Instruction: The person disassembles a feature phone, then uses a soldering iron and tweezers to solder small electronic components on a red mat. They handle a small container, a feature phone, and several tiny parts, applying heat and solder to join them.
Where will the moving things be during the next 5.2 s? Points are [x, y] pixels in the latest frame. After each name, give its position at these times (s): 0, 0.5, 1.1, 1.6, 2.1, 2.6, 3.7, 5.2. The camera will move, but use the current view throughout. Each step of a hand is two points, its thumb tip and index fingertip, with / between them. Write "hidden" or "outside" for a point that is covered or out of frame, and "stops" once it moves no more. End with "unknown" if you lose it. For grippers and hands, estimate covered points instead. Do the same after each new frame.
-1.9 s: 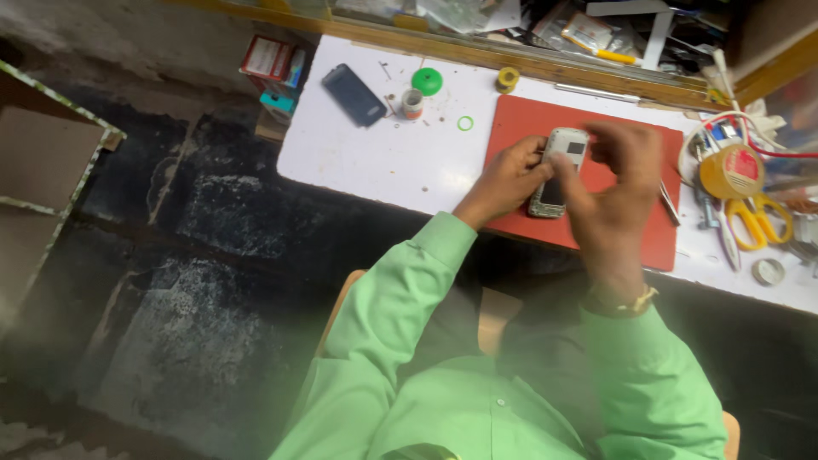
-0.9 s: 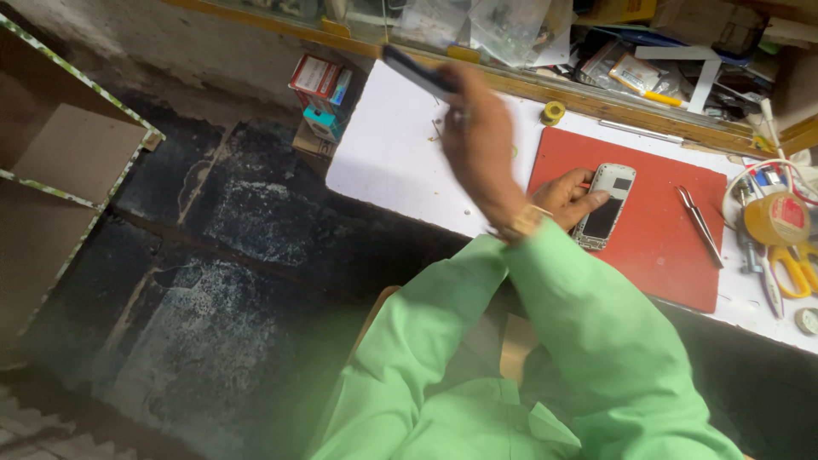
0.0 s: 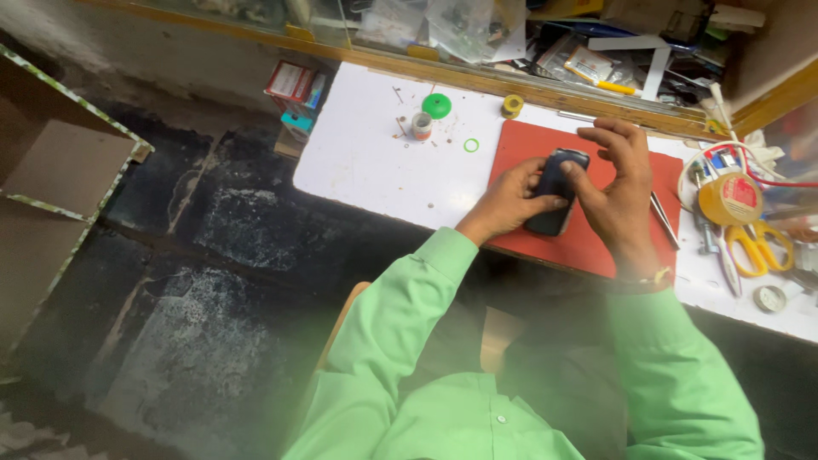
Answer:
feature phone: [556, 193] [553, 179] [583, 187] [589, 200] [550, 205] [379, 144] [397, 139] [397, 139]
dark phone back cover: [557, 192] [549, 177] [573, 187] [579, 201] [542, 205] hidden hidden hidden
small white bottle with orange label: [421, 126] [421, 126] [421, 126] [421, 126] [421, 126] [421, 126] [431, 133] [532, 243]
white bottle cap: [769, 298] [769, 298] [769, 298] [769, 298] [769, 298] [769, 298] [776, 291] [542, 245]
left hand: [562, 200]/[563, 162] [553, 184]/[543, 155] [551, 174]/[554, 160] [562, 182]/[570, 168] [540, 208]/[526, 174] [376, 116]/[367, 125] [460, 142]/[446, 119] [544, 259]/[558, 228]
right hand: [570, 168]/[583, 139] [554, 215]/[566, 183] [594, 209]/[603, 187] [581, 219]/[595, 202] [541, 229]/[550, 190] [538, 251]/[540, 225] [769, 291]/[793, 278] [565, 232]/[554, 254]

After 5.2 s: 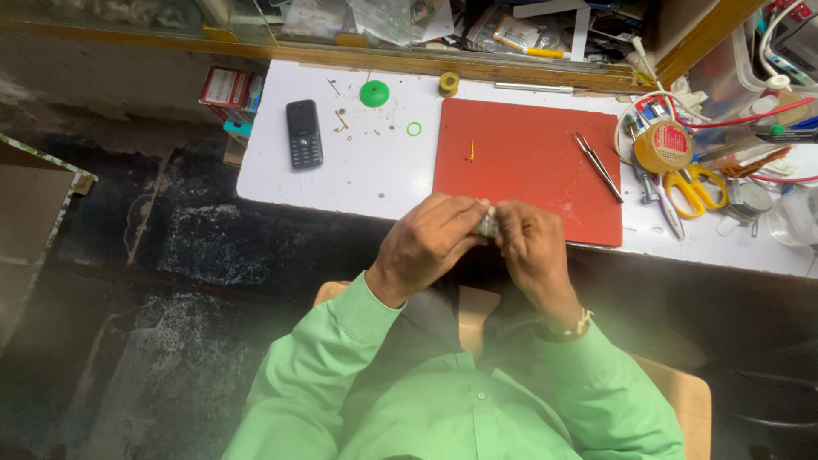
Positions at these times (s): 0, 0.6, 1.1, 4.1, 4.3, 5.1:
small white bottle with orange label: [481, 222] [479, 219] [478, 229] [417, 161] [417, 161] [368, 138]
white bottle cap: [492, 224] [494, 218] [494, 229] [416, 154] [416, 154] [369, 132]
left hand: [479, 238]/[485, 204] [483, 243]/[483, 198] [483, 252]/[490, 194] [321, 236]/[256, 160] [333, 218]/[274, 153] [393, 145]/[360, 122]
right hand: [502, 206]/[495, 231] [503, 230]/[505, 197] [507, 230]/[504, 203] unknown

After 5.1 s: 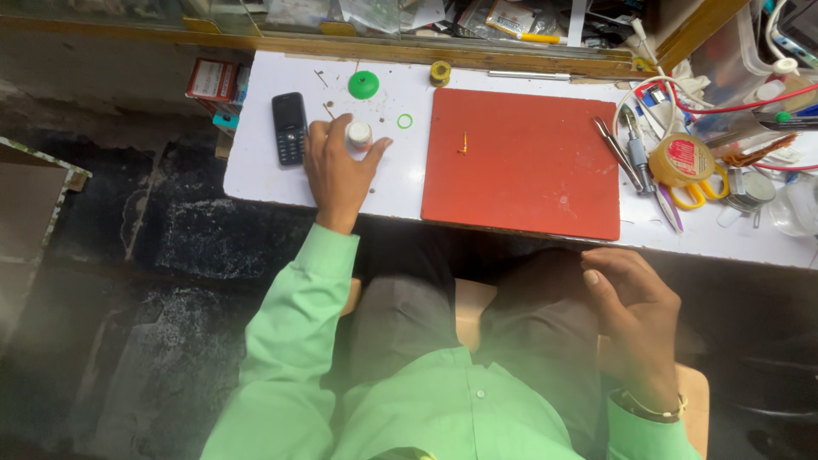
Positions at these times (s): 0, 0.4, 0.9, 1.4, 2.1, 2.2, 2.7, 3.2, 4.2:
white bottle cap: [359, 132] [343, 125] stops
small gold flex strip: [329, 112] [329, 112] [329, 112] [334, 113] [412, 141] [478, 178] [509, 188] [518, 168] [521, 173]
left hand: [384, 145]/[350, 122] [326, 110]/[310, 96] [327, 120]/[331, 102] [327, 122]/[321, 108] [409, 140]/[396, 134] [461, 176]/[449, 173] [496, 187]/[487, 182] [506, 161]/[507, 163] [512, 162]/[505, 171]
right hand: [589, 277]/[587, 260] [586, 274]/[585, 260] [578, 280]/[576, 268] [570, 283]/[568, 270] [564, 264]/[561, 251] [556, 240]/[553, 226] [517, 192]/[517, 179] [527, 172]/[528, 164] [537, 174]/[535, 155]

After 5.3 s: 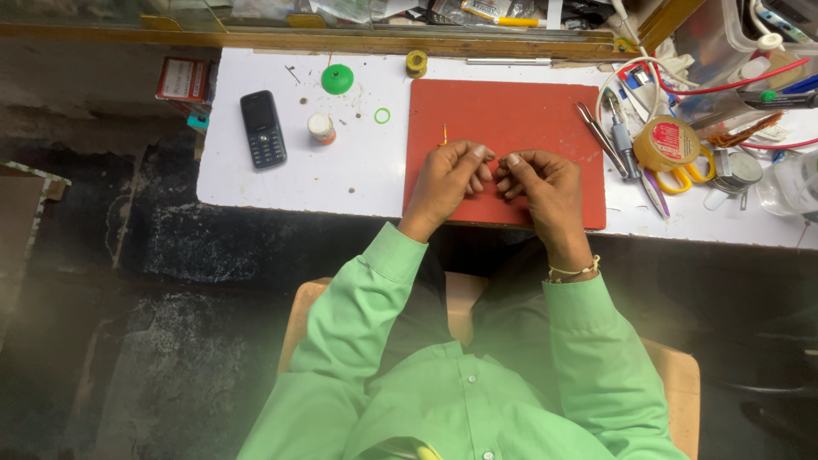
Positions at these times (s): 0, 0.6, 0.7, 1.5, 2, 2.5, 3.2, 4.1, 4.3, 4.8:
small gold flex strip: [498, 158] [495, 172] [495, 171] [494, 155] [491, 154] [431, 131] [347, 99] stops
tiny dark wired component: [293, 73] [293, 73] [293, 73] [293, 73] [288, 76] [283, 117] [466, 171] [473, 177] stops
left hand: [481, 151]/[489, 161] [484, 155]/[479, 163] [485, 156]/[479, 162] [295, 65]/[274, 58] [294, 59]/[281, 63] [278, 97]/[268, 90] [452, 155]/[451, 153] [466, 170]/[462, 153] [466, 169]/[463, 154] [460, 167]/[464, 157]
right hand: [512, 157]/[501, 164] [503, 161]/[498, 171] [503, 161]/[498, 171] [505, 155]/[503, 163] [501, 154]/[499, 162] [407, 157]/[411, 165] [482, 169]/[474, 173] [485, 173]/[486, 186] stops

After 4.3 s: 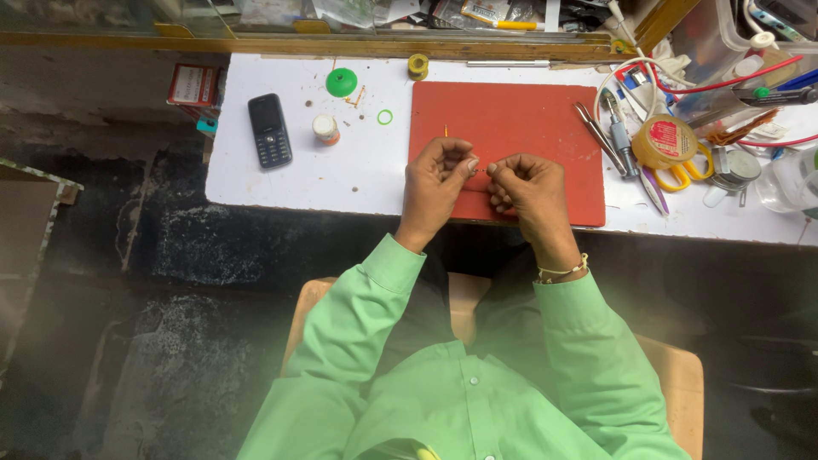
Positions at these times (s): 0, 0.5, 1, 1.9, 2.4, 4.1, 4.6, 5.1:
tiny dark wired component: [482, 170] [482, 166] [485, 171] [484, 172] [485, 170] [520, 163] [498, 152] [486, 150]
soldering iron: hidden hidden hidden hidden hidden hidden [691, 249] [558, 212]
left hand: [473, 161]/[470, 147] [467, 159]/[470, 150] [479, 164]/[473, 172] [473, 165]/[474, 169] [478, 164]/[474, 169] [490, 167]/[481, 160] [478, 176]/[491, 162] [469, 179]/[482, 161]

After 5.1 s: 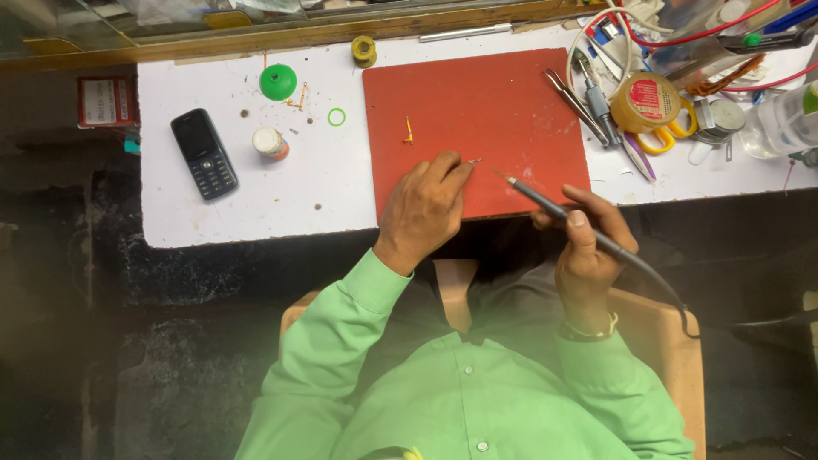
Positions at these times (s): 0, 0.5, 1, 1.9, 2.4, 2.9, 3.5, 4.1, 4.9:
right hand: [573, 212]/[567, 197] [536, 197]/[541, 185] [534, 190]/[540, 182] [534, 192]/[539, 183] [531, 193]/[537, 186] stops

